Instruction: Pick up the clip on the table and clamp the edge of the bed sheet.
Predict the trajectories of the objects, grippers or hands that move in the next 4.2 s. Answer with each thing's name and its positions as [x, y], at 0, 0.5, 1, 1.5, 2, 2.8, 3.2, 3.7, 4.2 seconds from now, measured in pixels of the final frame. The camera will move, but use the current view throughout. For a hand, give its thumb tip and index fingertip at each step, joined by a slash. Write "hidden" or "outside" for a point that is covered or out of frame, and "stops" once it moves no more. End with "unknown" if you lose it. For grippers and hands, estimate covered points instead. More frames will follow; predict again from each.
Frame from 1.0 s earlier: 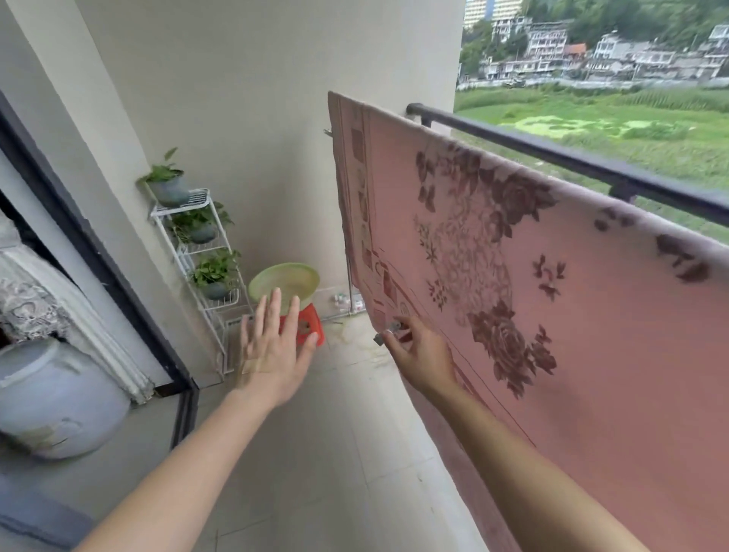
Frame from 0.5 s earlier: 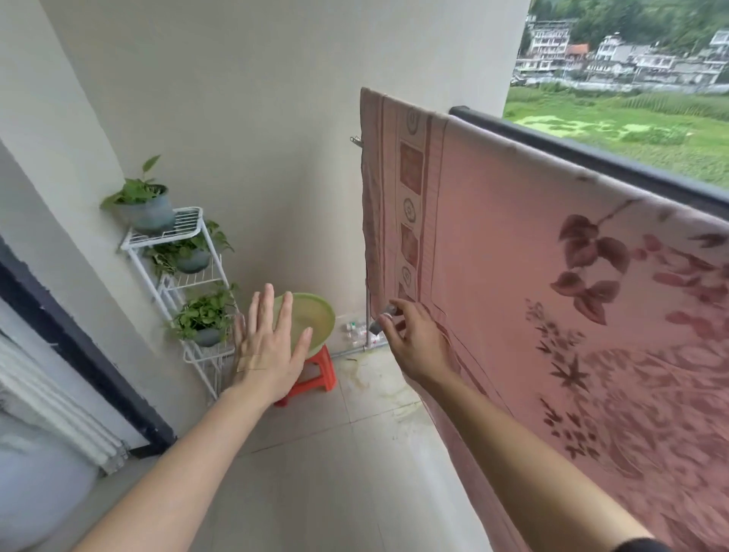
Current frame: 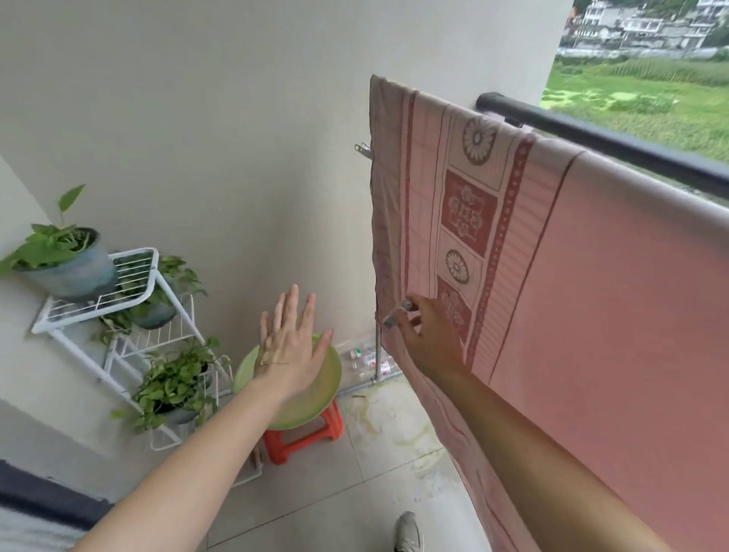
metal clip: [398, 314] [372, 235] [373, 243] [368, 270] [364, 276] [345, 230] [351, 245] [358, 256] [358, 257]
pink patterned bed sheet: [547, 319] [547, 319] [547, 319] [422, 236] [403, 249] [396, 262] [384, 267] [386, 273] [396, 267]
left hand: [326, 327]/[307, 294] [329, 243]/[311, 220] [359, 254]/[348, 235] [376, 273]/[380, 258] [367, 270]/[364, 267] [372, 271]/[371, 271] [371, 269]/[364, 269] [369, 273]/[368, 277] [337, 259]/[340, 264]
right hand: [398, 308]/[396, 309] [375, 242]/[372, 235] [379, 254]/[386, 249] [376, 278]/[383, 274] [371, 283]/[379, 280] [349, 231]/[357, 230] [356, 250]/[358, 249] [360, 260]/[366, 259] [359, 233]/[357, 231]

